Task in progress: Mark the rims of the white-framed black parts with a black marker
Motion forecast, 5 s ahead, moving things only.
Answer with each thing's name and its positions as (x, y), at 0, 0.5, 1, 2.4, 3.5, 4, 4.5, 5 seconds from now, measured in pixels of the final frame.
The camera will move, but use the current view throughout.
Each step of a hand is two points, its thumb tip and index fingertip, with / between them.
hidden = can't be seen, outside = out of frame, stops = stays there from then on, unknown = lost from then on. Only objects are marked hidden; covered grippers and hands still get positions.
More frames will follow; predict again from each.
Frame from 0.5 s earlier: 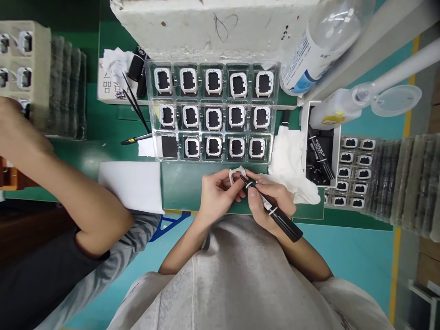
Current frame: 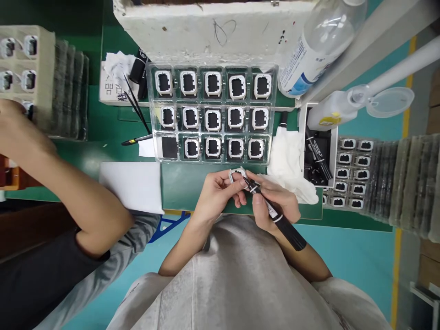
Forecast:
black marker pen: (277, 215) (279, 224) (279, 224) (277, 225) (272, 213) (273, 212) (264, 212) hidden
white-framed black part: (237, 176) (237, 180) (171, 146) stops
white-framed black part: (192, 148) (192, 148) (192, 148) (184, 149) (239, 177) stops
left hand: (251, 179)/(248, 186) (253, 186)/(246, 190) (180, 148)/(161, 151) (191, 152)/(179, 159) (253, 183)/(252, 177) (247, 180)/(247, 184) (245, 180)/(239, 191) (244, 179)/(239, 190)
right hand: (254, 194)/(259, 196) (256, 203)/(264, 212) (258, 200)/(262, 204) (256, 201)/(260, 204) (250, 189)/(250, 195) (250, 187)/(252, 191) (247, 187)/(245, 195) unknown

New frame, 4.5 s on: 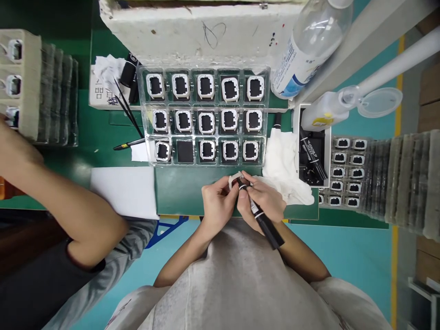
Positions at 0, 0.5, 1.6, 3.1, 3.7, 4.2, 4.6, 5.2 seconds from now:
black marker pen: (260, 214) hidden (272, 211) (268, 230) (262, 225) (265, 227) (268, 226) (264, 217)
white-framed black part: (235, 181) (235, 180) (231, 180) (179, 150) (183, 151) stops
white-framed black part: (208, 150) (208, 150) (208, 150) (208, 150) (208, 150) (206, 154) (223, 172) (231, 178)
left hand: (241, 183)/(235, 194) (240, 182)/(235, 192) (242, 182)/(241, 181) (190, 152)/(166, 153) (198, 147)/(194, 153) (200, 153)/(196, 158) (222, 170)/(219, 165) (243, 182)/(240, 177)

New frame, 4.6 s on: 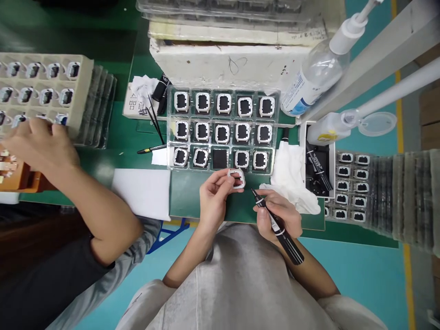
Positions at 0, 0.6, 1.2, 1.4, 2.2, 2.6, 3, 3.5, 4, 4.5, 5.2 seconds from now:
black marker pen: (279, 228) (275, 220) (275, 219) (275, 219) (280, 212) (275, 214) (275, 215) (277, 212) (286, 216) (281, 223) (281, 219)
white-framed black part: (236, 179) (243, 184) (245, 185) (245, 185) (247, 186) (245, 186) (245, 186) (246, 186) (244, 185) stops
left hand: (236, 177)/(232, 172) (254, 189)/(250, 184) (254, 187)/(252, 184) (253, 188)/(251, 185) (252, 189)/(251, 190) (251, 190)/(249, 192) (251, 190)/(250, 190) (252, 189)/(251, 189) (255, 189)/(251, 188) (253, 192)/(247, 192) (251, 185)/(248, 187)
right hand: (261, 208)/(264, 208) (253, 199)/(255, 201) (254, 195)/(255, 197) (254, 195)/(256, 197) (257, 191)/(257, 193) (255, 191)/(254, 193) (256, 191)/(254, 194) (258, 190)/(257, 193) (264, 195)/(264, 196) (259, 203)/(261, 207) (257, 199)/(261, 199)

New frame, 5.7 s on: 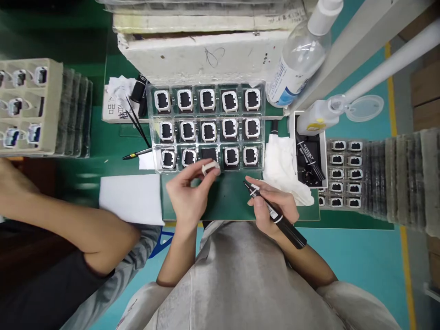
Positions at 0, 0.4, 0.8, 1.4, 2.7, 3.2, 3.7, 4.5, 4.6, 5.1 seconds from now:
black marker pen: (277, 215) (274, 217) (273, 220) (277, 223) (275, 223) (269, 212) (268, 210) (269, 204) (262, 211) (264, 210)
white-framed black part: (210, 168) (208, 156) (210, 157) hidden (211, 159) stops
white-framed black part: (232, 157) (232, 157) (232, 157) (232, 157) (223, 172) (237, 180) stops
left hand: (219, 169)/(211, 161) (214, 160)/(200, 148) (211, 161)/(208, 157) (231, 158)/(225, 161) (235, 177)/(226, 173) (245, 183)/(244, 181) stops
right hand: (257, 198)/(261, 197) (253, 198)/(257, 197) (253, 200)/(257, 199) (257, 202)/(260, 202) (256, 203)/(260, 201) (247, 191)/(248, 192) stops

